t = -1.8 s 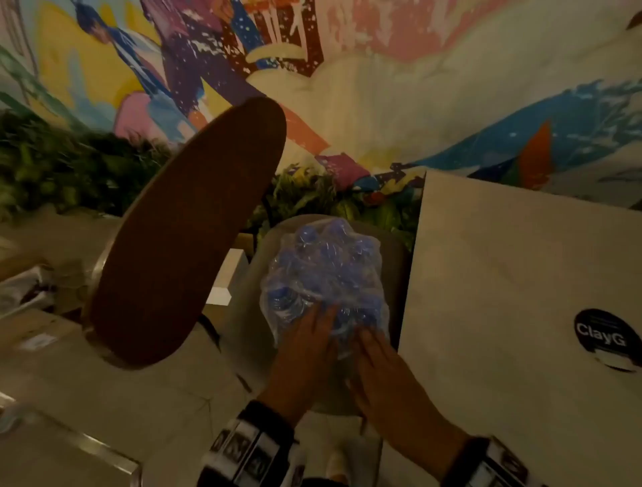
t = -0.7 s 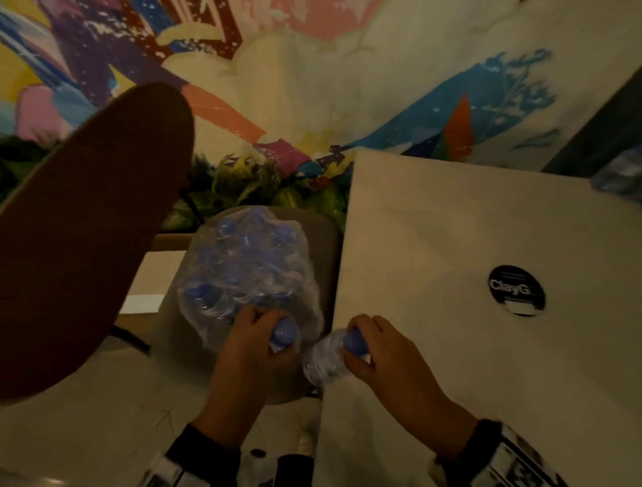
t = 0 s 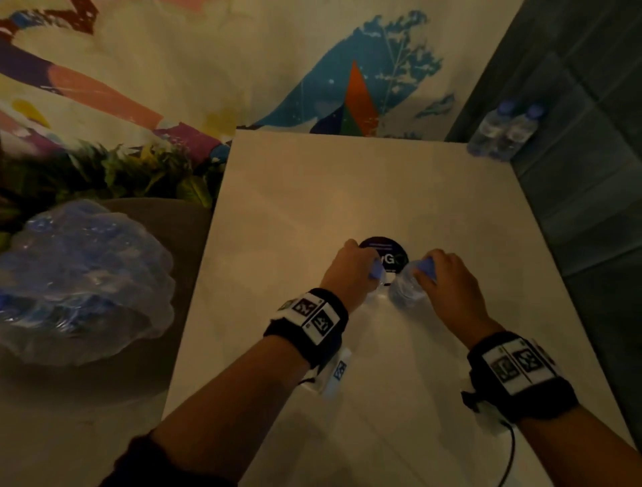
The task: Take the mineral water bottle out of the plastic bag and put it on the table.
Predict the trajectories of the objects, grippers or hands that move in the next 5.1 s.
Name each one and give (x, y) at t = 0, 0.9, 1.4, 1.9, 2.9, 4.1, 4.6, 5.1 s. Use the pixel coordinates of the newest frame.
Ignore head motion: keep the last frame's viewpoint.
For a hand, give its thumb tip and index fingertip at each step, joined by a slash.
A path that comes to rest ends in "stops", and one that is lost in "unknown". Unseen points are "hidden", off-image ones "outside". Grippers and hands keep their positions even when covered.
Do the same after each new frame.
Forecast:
clear plastic bag: (82, 281) (82, 281) (75, 267) (74, 274) (74, 274) (79, 263) (77, 270) (77, 270)
blue-capped water bottle: hidden hidden hidden (27, 305) (304, 277) (299, 275) stops
blue-capped water bottle: hidden hidden hidden (103, 289) (333, 282) (339, 280) stops
blue-capped water bottle: hidden hidden hidden hidden hidden (74, 288) (54, 332) (258, 346)
blue-capped water bottle: hidden hidden hidden hidden hidden hidden (85, 296) (323, 361)
left hand: (374, 279)/(375, 265) (79, 334)/(88, 338) (32, 286)/(4, 250) (10, 309)/(11, 290) (303, 270)/(311, 259) (61, 296)/(62, 273) (35, 345)/(34, 329) (251, 360)/(258, 337)
right hand: (419, 274)/(426, 267) (153, 342)/(171, 305) (57, 306)/(56, 262) (71, 293)/(70, 283) (340, 273)/(339, 267) (55, 277)/(61, 266) (55, 297)/(58, 290) (309, 367)/(318, 357)

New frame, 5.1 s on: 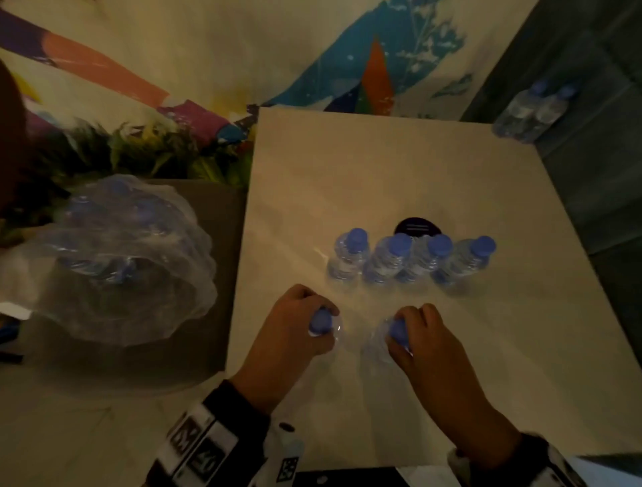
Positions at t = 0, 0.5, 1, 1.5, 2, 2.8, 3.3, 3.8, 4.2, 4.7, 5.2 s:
blue-capped water bottle: (324, 325) (378, 307) (369, 311) stops
blue-capped water bottle: (391, 338) (413, 313) (422, 302) stops
blue-capped water bottle: hidden hidden hidden (88, 247) (99, 282) (456, 338) (468, 305) hidden hidden hidden hidden
blue-capped water bottle: hidden hidden hidden (161, 220) (143, 274) (496, 323) (504, 310) hidden hidden hidden hidden
blue-capped water bottle: hidden hidden hidden hidden hidden hidden hidden hidden (95, 213) (97, 228) (88, 295)
blue-capped water bottle: hidden hidden hidden hidden hidden hidden hidden hidden (113, 209) (125, 207) (101, 262)
left hand: (335, 338)/(336, 316) (396, 319)/(390, 296) (117, 292)/(104, 271) (89, 259)/(91, 230) (100, 292)/(84, 268) (473, 363)/(467, 344) (473, 308)/(477, 300) (215, 336)/(218, 338) (79, 223)/(79, 200) (81, 237)/(86, 231) (77, 307)/(80, 287)
right hand: (386, 343)/(395, 333) (422, 316)/(434, 299) (139, 338)/(155, 301) (148, 240)/(140, 206) (130, 283)/(132, 266) (503, 328)/(511, 316) (505, 313)/(514, 300) (282, 305)/(296, 277) (107, 225)/(103, 194) (112, 187)/(118, 185) (93, 255)/(96, 256)

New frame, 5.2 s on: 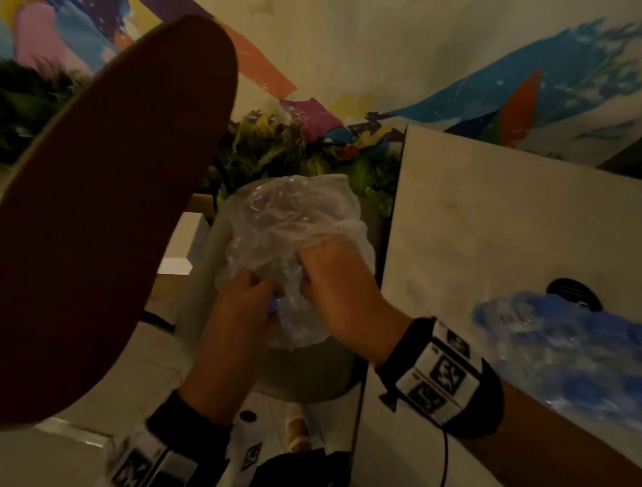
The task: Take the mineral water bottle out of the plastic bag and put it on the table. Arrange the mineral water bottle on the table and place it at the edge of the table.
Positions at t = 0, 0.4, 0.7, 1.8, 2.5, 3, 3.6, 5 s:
blue-capped water bottle: (601, 336) (601, 336) (601, 336) (601, 336) (602, 338) outside outside outside
blue-capped water bottle: (273, 299) (298, 334) (477, 413) (621, 455) (600, 446) stops
blue-capped water bottle: (306, 276) (460, 456) outside outside stops
left hand: (288, 319)/(291, 299) (332, 389)/(361, 352) outside/(608, 469) outside outside outside outside outside
right hand: (312, 272)/(310, 273) (467, 475)/(459, 432) outside outside outside outside outside outside

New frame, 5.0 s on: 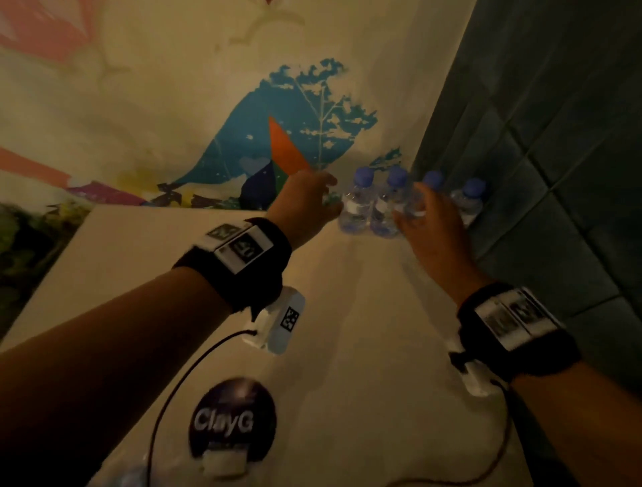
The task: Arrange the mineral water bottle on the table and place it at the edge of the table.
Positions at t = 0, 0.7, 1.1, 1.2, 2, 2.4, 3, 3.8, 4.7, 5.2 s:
blue-capped water bottle: outside outside outside outside (259, 273) (287, 218) (295, 210) (292, 203) stops
blue-capped water bottle: outside outside outside outside outside outside outside outside outside (299, 429)
blue-capped water bottle: outside outside outside outside (341, 260) (326, 213) (325, 208) (326, 202) stops
left hand: (340, 206)/(333, 188) outside outside outside (254, 258)/(257, 246) (283, 199)/(284, 196) (294, 181)/(292, 189) (221, 290)/(226, 253) outside outside
right hand: (393, 209)/(408, 189) outside outside outside (348, 255)/(348, 239) (333, 197)/(330, 195) (332, 182)/(328, 177) (321, 329)/(338, 278) outside (288, 459)/(295, 422)

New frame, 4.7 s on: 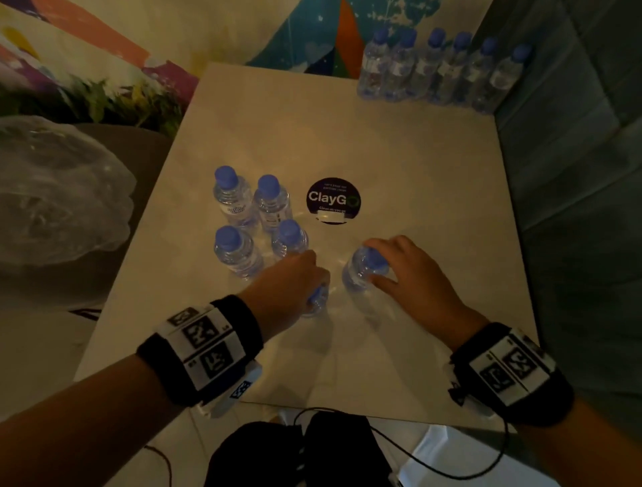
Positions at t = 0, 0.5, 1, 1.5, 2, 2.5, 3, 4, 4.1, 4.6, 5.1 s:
blue-capped water bottle: (272, 203) (272, 203) (272, 203) hidden hidden hidden hidden (271, 202) (273, 200) (362, 179) (455, 103)
blue-capped water bottle: (290, 240) (290, 240) (290, 240) hidden hidden hidden hidden (291, 246) (291, 245) (317, 213) (414, 102)
blue-capped water bottle: (365, 268) (390, 182) (416, 103) (490, 112) (494, 112) (499, 109) (508, 103) stops
blue-capped water bottle: (314, 297) (338, 212) (364, 110) (445, 109) (470, 106) (473, 99) (480, 92) stops
left hand: (313, 302)/(323, 290) (350, 181)/(355, 163) (388, 72)/(386, 64) (470, 70)/(467, 72) (501, 72)/(499, 63) (497, 68)/(493, 54) (376, 49)/(374, 38) (293, 237)/(295, 217) (291, 235)/(295, 219) (326, 198)/(327, 184) (422, 80)/(421, 81)
right hand: (370, 276)/(365, 245) (399, 163)/(402, 148) (429, 78)/(438, 75) (507, 82)/(513, 74) (518, 77)/(525, 69) (519, 82)/(536, 54) (450, 164)/(466, 135) (269, 200)/(260, 177) (272, 199)/(263, 178) (373, 168)/(372, 149) (463, 89)/(467, 78)

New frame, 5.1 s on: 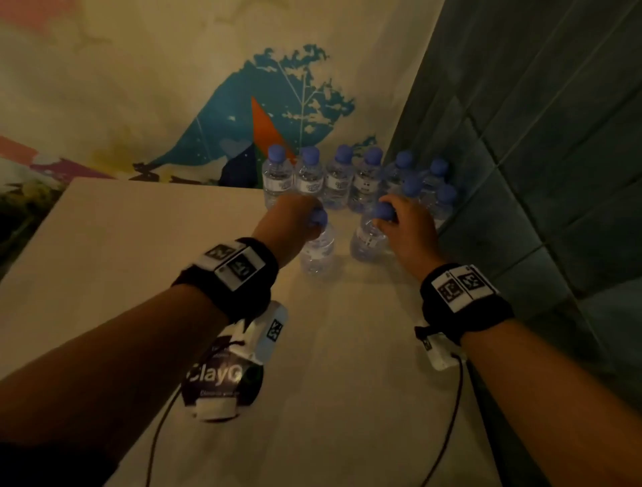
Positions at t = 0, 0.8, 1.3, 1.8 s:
blue-capped water bottle: (372, 232) (369, 208) (327, 212) (327, 212)
blue-capped water bottle: (317, 242) (340, 207) (355, 218) (355, 218)
left hand: (318, 224)/(319, 223) (348, 190)/(345, 179) (147, 415)/(155, 375) outside
right hand: (377, 221)/(380, 208) (373, 193)/(380, 178) (302, 340)/(316, 301) outside/(28, 414)

